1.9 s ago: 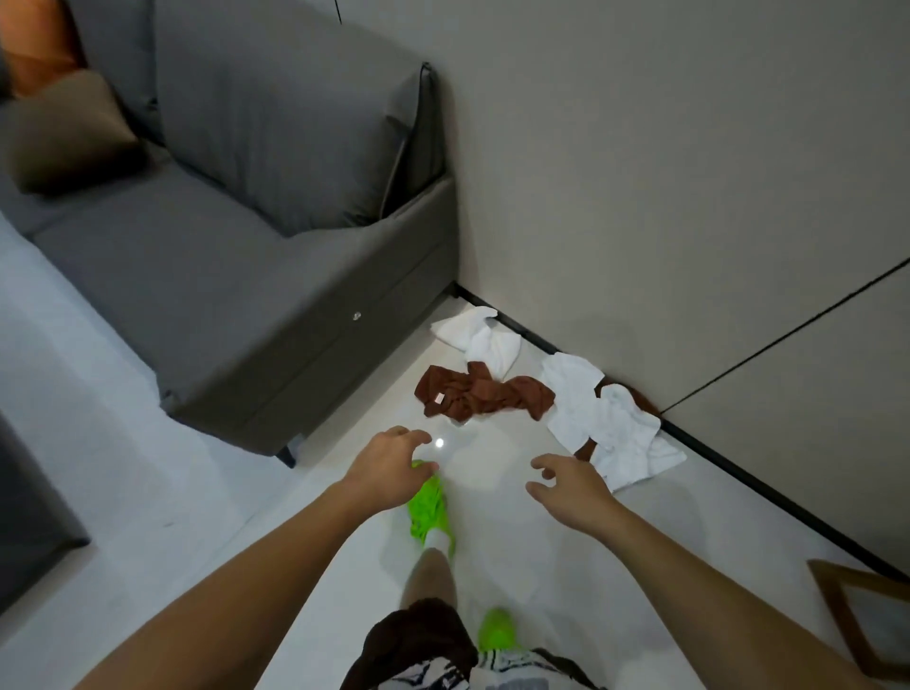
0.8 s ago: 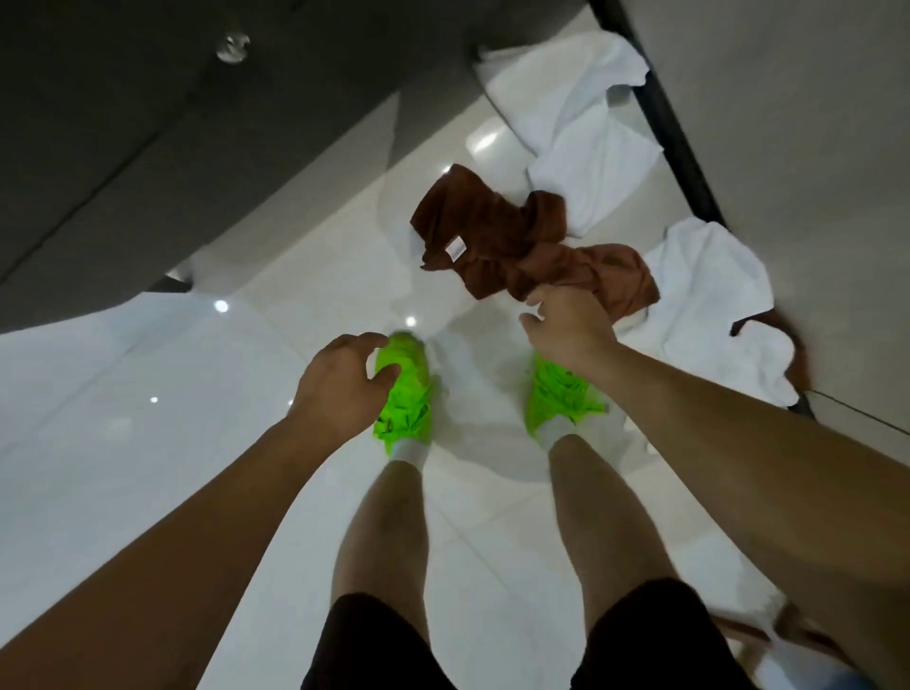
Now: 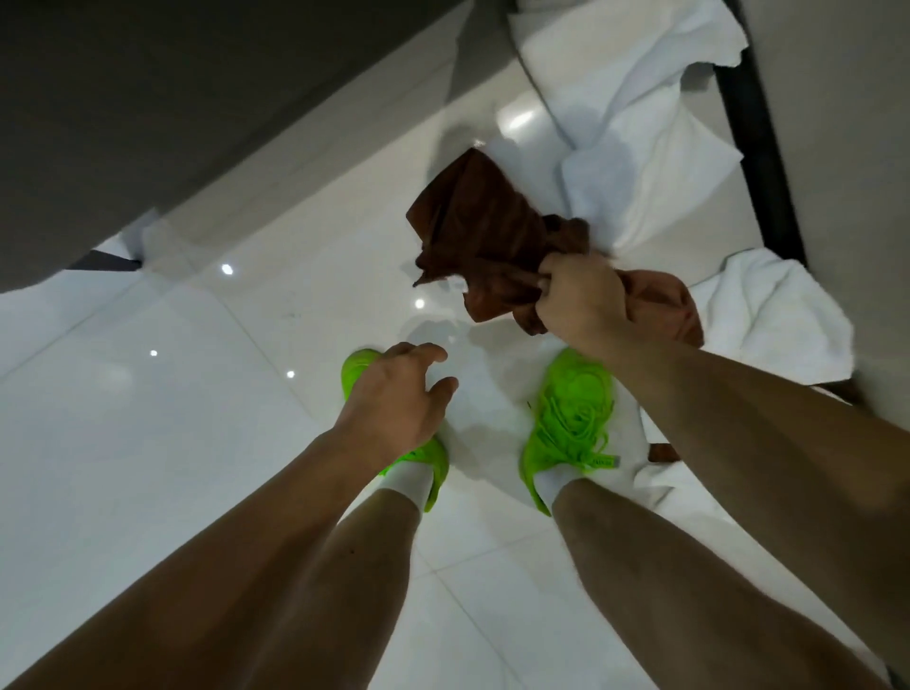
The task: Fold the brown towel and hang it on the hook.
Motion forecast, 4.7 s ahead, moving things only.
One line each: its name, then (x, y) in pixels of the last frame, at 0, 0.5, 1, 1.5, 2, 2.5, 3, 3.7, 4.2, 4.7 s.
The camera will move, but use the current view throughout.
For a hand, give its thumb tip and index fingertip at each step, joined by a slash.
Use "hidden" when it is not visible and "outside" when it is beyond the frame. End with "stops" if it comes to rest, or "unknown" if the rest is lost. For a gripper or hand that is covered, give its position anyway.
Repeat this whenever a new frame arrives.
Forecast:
brown towel: (491, 242) (719, 382) hidden hidden hidden hidden hidden hidden hidden hidden
left hand: (452, 376)/(443, 348) outside/(716, 433) unknown
right hand: (547, 286)/(545, 281) outside unknown

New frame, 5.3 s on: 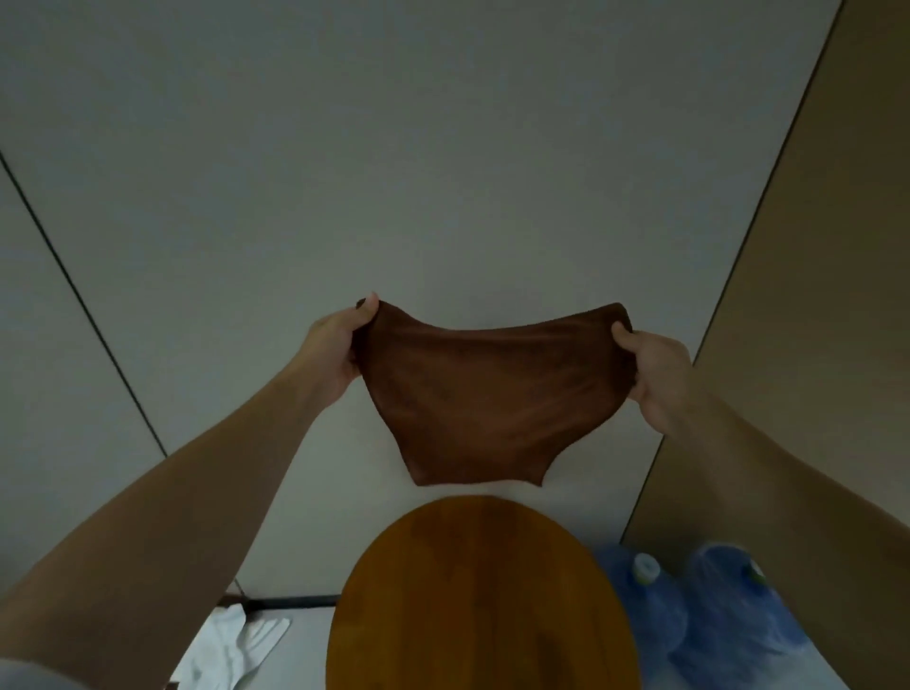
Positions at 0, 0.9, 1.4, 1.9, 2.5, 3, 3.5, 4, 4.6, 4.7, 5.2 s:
brown towel: (491, 398) outside (479, 669) (475, 668) (477, 683) outside outside hidden hidden hidden hidden
left hand: (381, 296)/(387, 314) (385, 672)/(368, 676) (402, 568)/(389, 587) (404, 596)/(397, 607) outside outside outside unknown
right hand: (605, 324)/(599, 336) outside (553, 588)/(558, 596) (557, 618)/(555, 630) outside outside outside unknown

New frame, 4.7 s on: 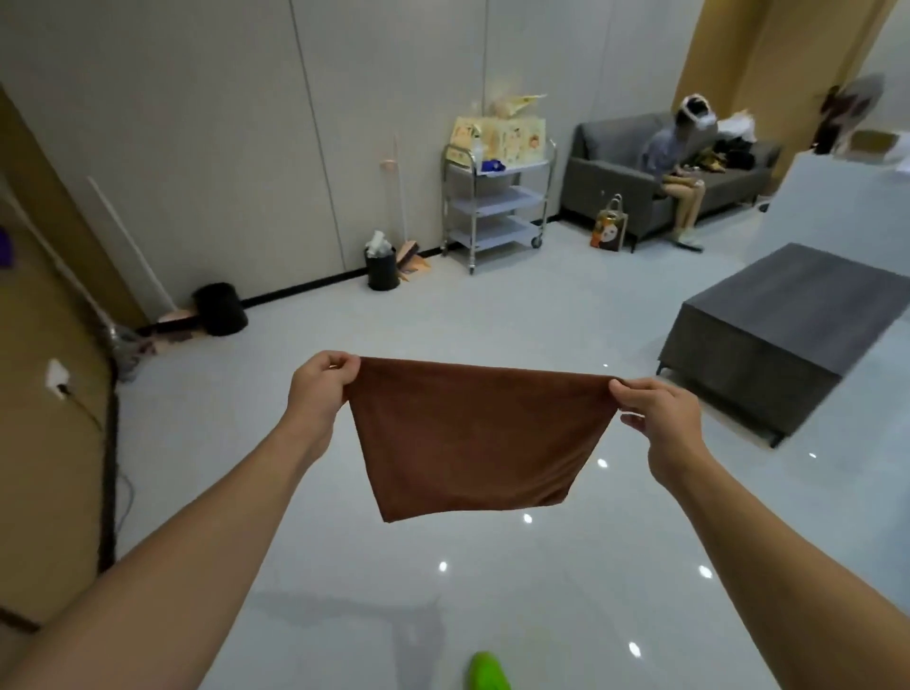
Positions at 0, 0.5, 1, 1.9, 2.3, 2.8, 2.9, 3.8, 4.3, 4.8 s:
brown towel: (476, 434) (349, 325) (227, 271) (113, 157) (81, 147) outside outside outside outside outside
left hand: (357, 362)/(361, 365) (210, 286)/(224, 285) (102, 172)/(121, 218) (48, 129)/(49, 134) outside outside outside outside outside outside
right hand: (608, 388)/(610, 387) (427, 251)/(417, 254) (264, 187)/(258, 196) (127, 121)/(128, 124) (43, 82)/(44, 83) outside outside outside outside outside

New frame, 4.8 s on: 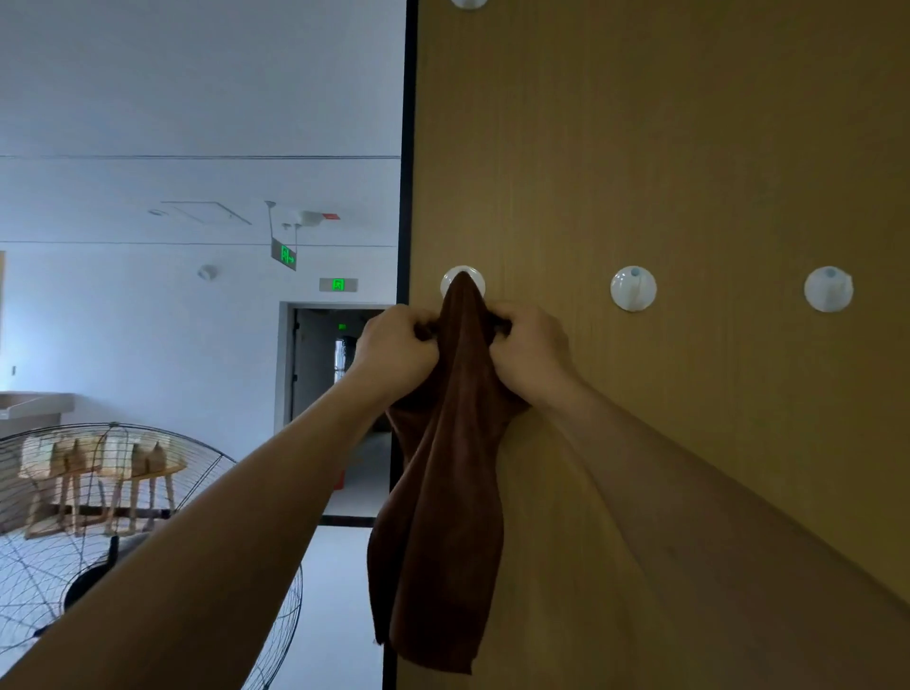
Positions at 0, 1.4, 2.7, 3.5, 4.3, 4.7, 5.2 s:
brown towel: (448, 477) (459, 507) hidden hidden hidden hidden hidden
left hand: (430, 334)/(451, 329) (412, 455)/(386, 424) unknown
right hand: (496, 322)/(468, 312) (432, 422)/(451, 357) unknown

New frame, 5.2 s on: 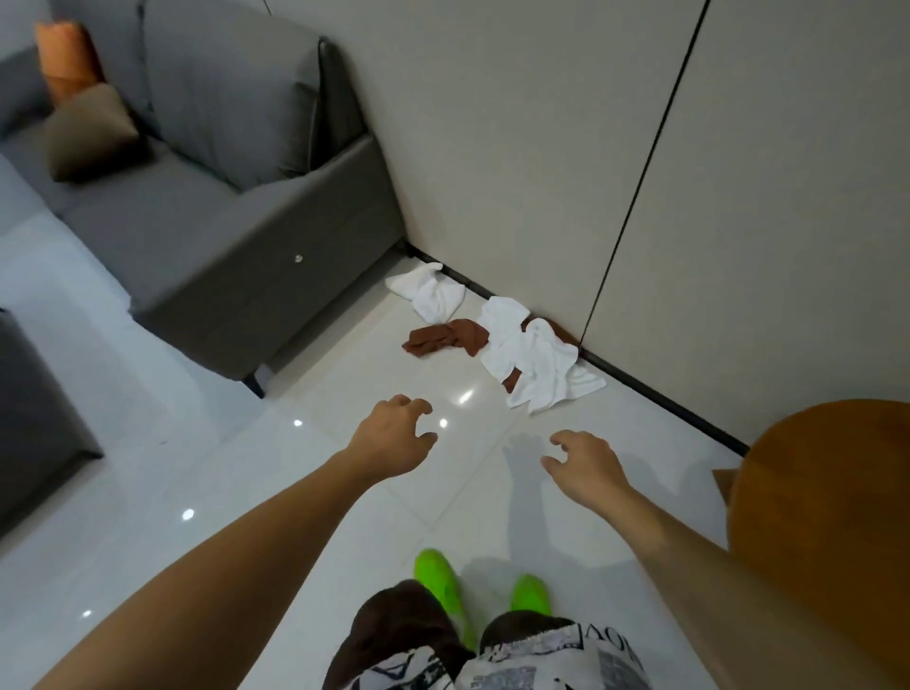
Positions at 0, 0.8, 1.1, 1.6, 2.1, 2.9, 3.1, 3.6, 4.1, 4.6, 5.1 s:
brown towel: (446, 337) (446, 337) (446, 337) (446, 337) (447, 335) (412, 322) (394, 289) (348, 159) (312, 88) (405, 135) (769, 317)
left hand: (435, 433)/(429, 406) (354, 287)/(353, 286) (363, 293)/(361, 295) (391, 332)/(388, 335) (400, 362)/(399, 365) (378, 319)/(377, 323) (365, 271)/(362, 276) (337, 116)/(331, 114) (255, 3)/(258, 9) (383, 42)/(389, 34) (792, 154)/(716, 208)
right hand: (543, 454)/(555, 436) (440, 294)/(450, 295) (436, 286)/(441, 288) (423, 326)/(426, 328) (422, 343)/(426, 342) (408, 314)/(406, 310) (393, 268)/(390, 264) (334, 114)/(333, 112) outside outside outside

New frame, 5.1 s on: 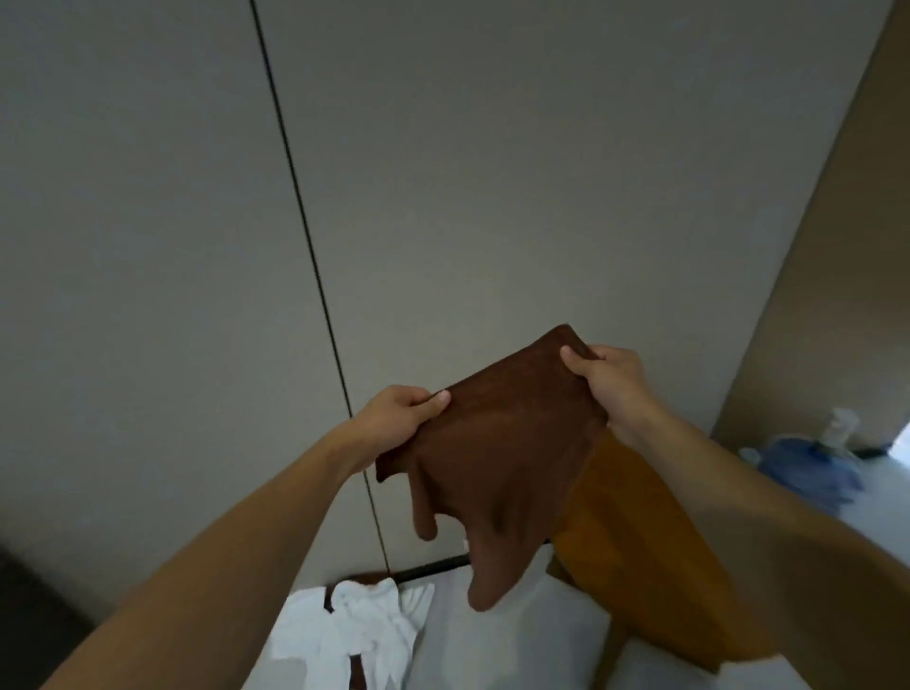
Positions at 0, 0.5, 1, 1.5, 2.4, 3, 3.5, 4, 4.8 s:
brown towel: (498, 455) (756, 530) (745, 446) (687, 303) (774, 508) (784, 558) (727, 537) (701, 544) (700, 555)
left hand: (453, 393)/(441, 427) (602, 430)/(597, 435) (636, 309)/(643, 318) (623, 184)/(629, 192) (713, 509)/(697, 515) (705, 512)/(678, 527) (641, 470)/(629, 487) (609, 483)/(606, 492) (659, 608)/(651, 615)
right hand: (558, 350)/(555, 362) (908, 388)/(897, 393) (895, 311)/(875, 322) (817, 187)/(797, 200) (872, 484)/(879, 494) (856, 504)/(855, 511) (763, 469)/(769, 481) (729, 482)/(738, 492) (809, 611)/(818, 623)

